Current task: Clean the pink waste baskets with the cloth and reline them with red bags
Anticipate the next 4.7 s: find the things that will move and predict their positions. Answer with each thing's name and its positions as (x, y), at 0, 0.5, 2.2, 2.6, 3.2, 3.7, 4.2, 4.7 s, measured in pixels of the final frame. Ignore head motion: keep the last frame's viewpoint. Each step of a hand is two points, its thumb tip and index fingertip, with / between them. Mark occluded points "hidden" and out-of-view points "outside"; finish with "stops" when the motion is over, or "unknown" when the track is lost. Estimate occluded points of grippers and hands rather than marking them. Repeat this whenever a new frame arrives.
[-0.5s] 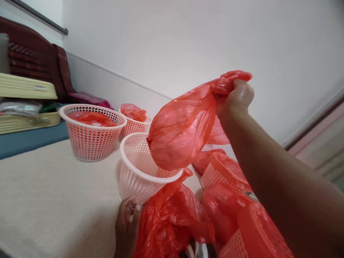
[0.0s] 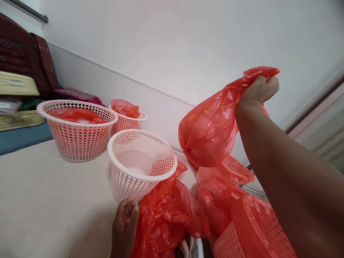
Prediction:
filled red plastic bag: (187, 141) (192, 157) (184, 152) stops
crumpled empty red plastic bag: (168, 214) (168, 214) hidden hidden hidden (187, 229) (185, 254) (185, 254)
left hand: (137, 205)/(133, 201) (152, 213)/(151, 213) (155, 216)/(155, 217) unknown

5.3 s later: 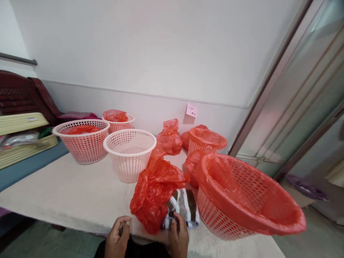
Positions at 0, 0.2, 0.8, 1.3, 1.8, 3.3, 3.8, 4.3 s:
brown and white striped cloth: (182, 208) (182, 208) (182, 208) (180, 202) (187, 229) (161, 214) (166, 212) (143, 218)
left hand: (130, 222)/(129, 220) (133, 222)/(133, 220) (138, 226)/(138, 223) (138, 226)/(139, 224) (135, 222)/(134, 217) (139, 196)/(141, 199) (116, 202)/(117, 207) (106, 207)/(104, 216)
right hand: (173, 219)/(173, 213) (179, 225)/(181, 224) (176, 217)/(174, 222) (176, 201)/(174, 208) (192, 231)/(191, 239) (158, 214)/(160, 209) (163, 210)/(165, 207) (133, 230)/(132, 234)

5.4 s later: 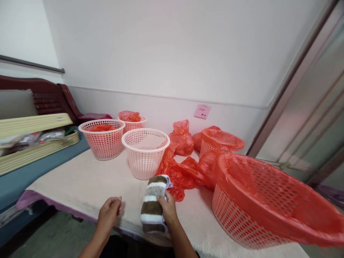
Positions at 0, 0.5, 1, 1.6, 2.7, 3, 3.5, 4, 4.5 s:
pink perforated waste basket: (146, 153) hidden hidden (116, 184) (120, 175) (125, 185) (116, 194) (117, 173) (118, 172)
brown and white striped cloth: (155, 204) (154, 205) (153, 207) (168, 193) (152, 188) (164, 183) (160, 182) (137, 203) (156, 188)
right hand: (157, 195)/(156, 192) (155, 197)/(153, 192) (155, 199)/(152, 194) (170, 189)/(170, 184) (151, 183)/(152, 182) (161, 183)/(164, 179) (155, 186)/(163, 175) (137, 196)/(135, 192) (150, 187)/(150, 186)

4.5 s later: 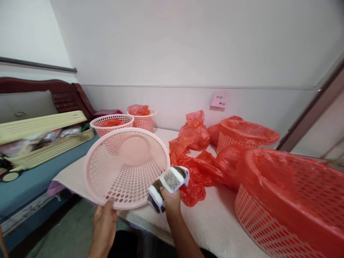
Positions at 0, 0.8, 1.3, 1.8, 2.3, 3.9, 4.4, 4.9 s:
pink perforated waste basket: (127, 168) (122, 175) (130, 186) (156, 209) (156, 206) (158, 215) (158, 214) (158, 200)
brown and white striped cloth: (168, 186) (165, 193) (156, 191) (144, 195) hidden hidden (137, 225) (129, 228)
left hand: (114, 195)/(112, 188) (123, 203)/(115, 195) (114, 215)/(111, 210) (119, 218)/(118, 206) (128, 213)/(126, 201) (117, 231)/(120, 225) (126, 210)/(131, 198) (129, 177)/(129, 179)
right hand: (161, 185)/(161, 184) (160, 191)/(161, 187) (148, 211)/(145, 193) (144, 203)/(144, 192) unknown

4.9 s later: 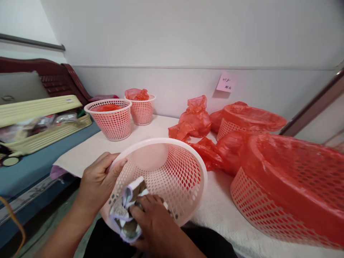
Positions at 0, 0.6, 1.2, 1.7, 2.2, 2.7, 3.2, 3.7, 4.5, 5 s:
pink perforated waste basket: (156, 183) (162, 178) (160, 187) (158, 183) (158, 188) (153, 175) (160, 174) (155, 185) (157, 171) (154, 174)
brown and white striped cloth: (128, 208) (135, 194) (144, 192) (141, 188) (142, 191) (129, 199) (132, 191) (150, 173) (130, 193) (129, 189)
left hand: (125, 161)/(125, 163) (124, 193)/(123, 197) (125, 192)/(121, 195) (131, 188)/(126, 193) (130, 190)/(124, 197) (124, 151)/(118, 158) (123, 183)/(121, 183) (120, 180)/(117, 178) (130, 163)/(129, 159) (119, 185)/(115, 192)
right hand: (134, 238)/(130, 212) (130, 208)/(127, 189) (146, 182)/(144, 176) (145, 189)/(144, 183) (141, 184)/(139, 179) (126, 227)/(124, 197) (129, 209)/(126, 187) (155, 178)/(152, 172) (129, 220)/(127, 193) (135, 201)/(130, 188)

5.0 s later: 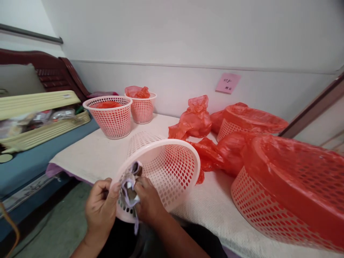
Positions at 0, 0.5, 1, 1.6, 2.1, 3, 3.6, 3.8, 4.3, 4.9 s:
pink perforated waste basket: (156, 174) (160, 193) (153, 176) (163, 173) (161, 189) (158, 174) (158, 181) (161, 187) (155, 186) (157, 179)
brown and white striped cloth: (130, 189) (141, 180) (125, 213) (131, 190) (154, 168) (129, 196) (140, 181) (152, 171) (131, 191) (133, 191)
left hand: (120, 185)/(115, 192) (122, 191)/(113, 199) (114, 153)/(106, 162) (123, 183)/(122, 187) (120, 189)/(116, 193) (125, 158)/(118, 162) (115, 180)/(110, 186) (120, 188)/(115, 195) (116, 174)/(110, 179) (123, 157)/(117, 164)
right hand: (135, 201)/(130, 188) (145, 178)/(141, 174) (131, 244)/(126, 212) (132, 211)/(127, 188) (154, 175)/(154, 167) (130, 225)/(127, 195) (146, 192)/(143, 187) (158, 177)/(156, 172) (137, 213)/(131, 201) (128, 222)/(130, 195)

